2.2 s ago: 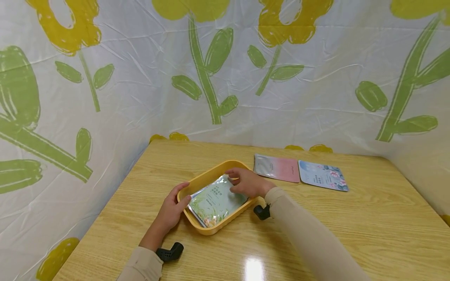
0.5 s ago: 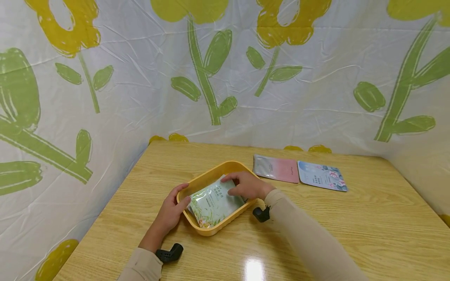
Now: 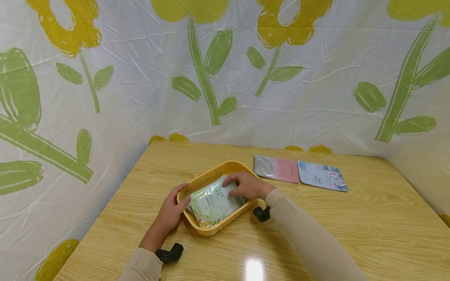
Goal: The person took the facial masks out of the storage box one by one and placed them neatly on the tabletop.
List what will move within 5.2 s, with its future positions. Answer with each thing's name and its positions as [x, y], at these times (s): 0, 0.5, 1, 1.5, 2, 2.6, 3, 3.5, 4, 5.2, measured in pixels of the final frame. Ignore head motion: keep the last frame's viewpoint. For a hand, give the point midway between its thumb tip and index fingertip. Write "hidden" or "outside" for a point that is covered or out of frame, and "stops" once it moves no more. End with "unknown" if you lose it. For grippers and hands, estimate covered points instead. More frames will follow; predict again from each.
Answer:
green facial mask packet: [217, 201] [219, 200] [223, 188] [231, 182] [250, 185] [282, 186] [294, 190] [287, 195] [280, 193] [280, 193]
right hand: [233, 192] [235, 189] [238, 178] [248, 174] [271, 177] [303, 180] [316, 184] [305, 187] [295, 186] [298, 181]

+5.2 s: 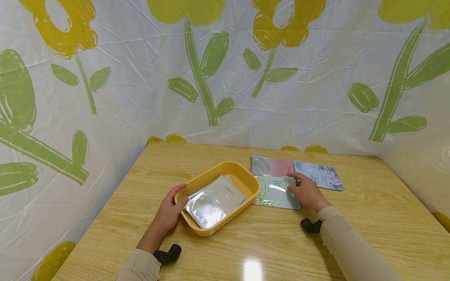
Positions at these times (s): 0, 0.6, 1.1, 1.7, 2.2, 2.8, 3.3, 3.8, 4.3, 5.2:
right hand: [294, 181] [296, 176] [284, 171] [263, 173] [246, 176] [234, 176] [231, 178] [231, 180] stops

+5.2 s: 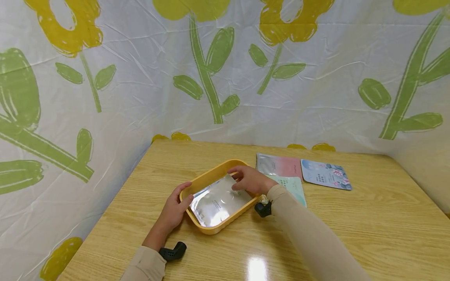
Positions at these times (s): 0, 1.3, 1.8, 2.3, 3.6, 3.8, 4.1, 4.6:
silver-white facial mask packet: [220, 201] [221, 201] [221, 200] [222, 197] [253, 184] [262, 184] [279, 183] [314, 188]
right hand: [236, 181] [234, 189] [234, 194] [234, 189] [269, 177] [280, 177] [299, 176] [333, 184]

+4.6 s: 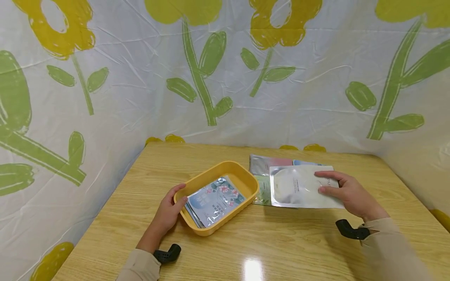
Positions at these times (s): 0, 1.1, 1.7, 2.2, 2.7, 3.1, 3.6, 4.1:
silver-white facial mask packet: [304, 187] [336, 201] [331, 200] [329, 201] stops
right hand: [323, 183] [352, 195] [346, 195] [344, 197] [345, 194] [347, 193] [351, 188] [334, 179]

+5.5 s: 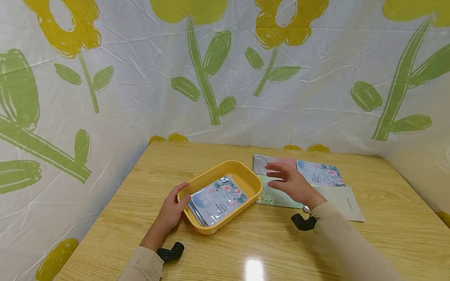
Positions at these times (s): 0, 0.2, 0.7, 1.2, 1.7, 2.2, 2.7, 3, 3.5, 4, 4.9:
right hand: [274, 174] [267, 175] [251, 175] [238, 177] [235, 179] [235, 183] [234, 184] [234, 184] [233, 183] [230, 184] [229, 193]

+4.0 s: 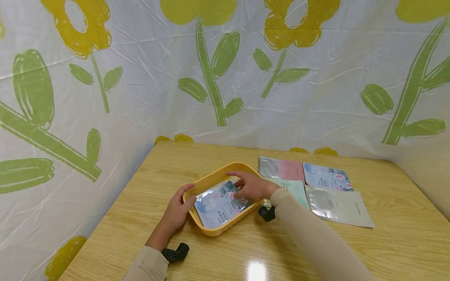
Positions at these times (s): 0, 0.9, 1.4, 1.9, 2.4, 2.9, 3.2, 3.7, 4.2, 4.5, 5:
blue floral facial mask packet: [222, 204] [222, 204] [223, 202] [221, 201] [221, 200] [229, 195] [242, 193] [263, 197] [286, 204] [294, 208] [296, 218]
right hand: [236, 186] [235, 195] [235, 193] [229, 196] [229, 197] [243, 192] [257, 192] [279, 196] [302, 203] [311, 207] [312, 216]

